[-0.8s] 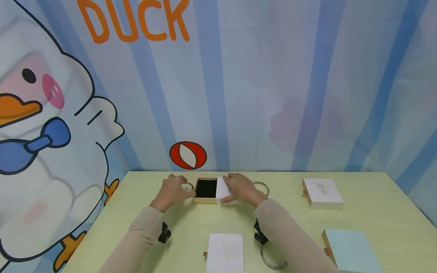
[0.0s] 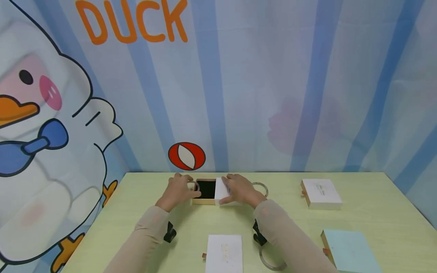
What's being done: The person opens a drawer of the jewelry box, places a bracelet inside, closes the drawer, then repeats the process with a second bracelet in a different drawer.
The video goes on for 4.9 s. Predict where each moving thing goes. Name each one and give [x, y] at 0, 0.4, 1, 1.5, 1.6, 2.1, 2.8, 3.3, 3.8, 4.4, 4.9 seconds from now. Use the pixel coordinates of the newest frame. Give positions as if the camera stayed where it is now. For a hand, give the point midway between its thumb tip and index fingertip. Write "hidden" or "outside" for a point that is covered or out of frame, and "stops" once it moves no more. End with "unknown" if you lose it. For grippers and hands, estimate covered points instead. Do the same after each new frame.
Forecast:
silver bracelet: [192, 187] [197, 186] [200, 186] [202, 186] [202, 186] [204, 186] [206, 186] stops
left hand: [198, 184] [203, 184] [207, 184] [208, 183] [208, 183] [210, 182] [212, 183] stops

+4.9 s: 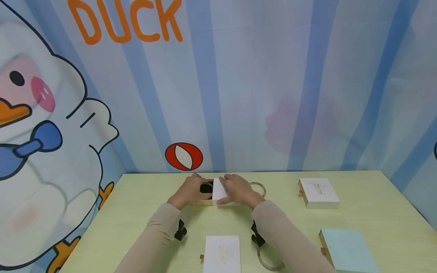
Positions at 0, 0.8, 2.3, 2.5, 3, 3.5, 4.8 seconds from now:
left hand: [212, 184] [200, 174] [192, 188] [192, 188] [191, 188] [193, 188] [195, 188]

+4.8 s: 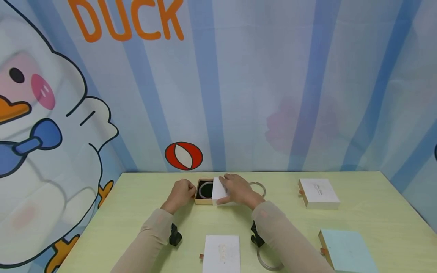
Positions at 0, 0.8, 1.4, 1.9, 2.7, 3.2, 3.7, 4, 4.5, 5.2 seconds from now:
left hand: [195, 187] [196, 187] [198, 188] [198, 188] [201, 188] [204, 188] [204, 188] [205, 188] [207, 188] [209, 187]

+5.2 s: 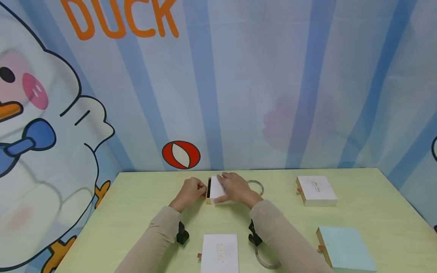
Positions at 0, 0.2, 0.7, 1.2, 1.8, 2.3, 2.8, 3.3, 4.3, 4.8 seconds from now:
left hand: [207, 186] [208, 186] [209, 186] [211, 186] [211, 186] [210, 186] [205, 183] [206, 180] [220, 183] [238, 187]
right hand: [216, 184] [216, 184] [216, 184] [216, 184] [216, 184] [215, 184] [218, 181] [225, 175] [246, 182] [262, 187]

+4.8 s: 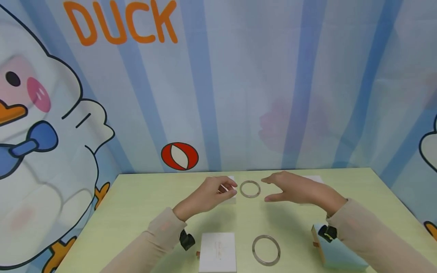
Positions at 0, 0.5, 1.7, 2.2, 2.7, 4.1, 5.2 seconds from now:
left hand: [235, 187] [252, 195] [296, 222] [300, 226] [303, 229] [309, 240] [307, 240]
right hand: [259, 186] [282, 193] [317, 224] [315, 230] stops

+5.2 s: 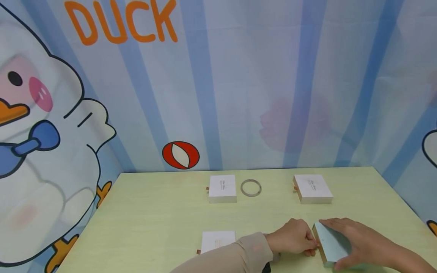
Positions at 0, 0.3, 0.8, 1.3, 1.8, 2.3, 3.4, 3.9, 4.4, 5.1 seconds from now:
left hand: [308, 239] [306, 238] [305, 239] [304, 239] [303, 239] [302, 239] [300, 239] [299, 239] stops

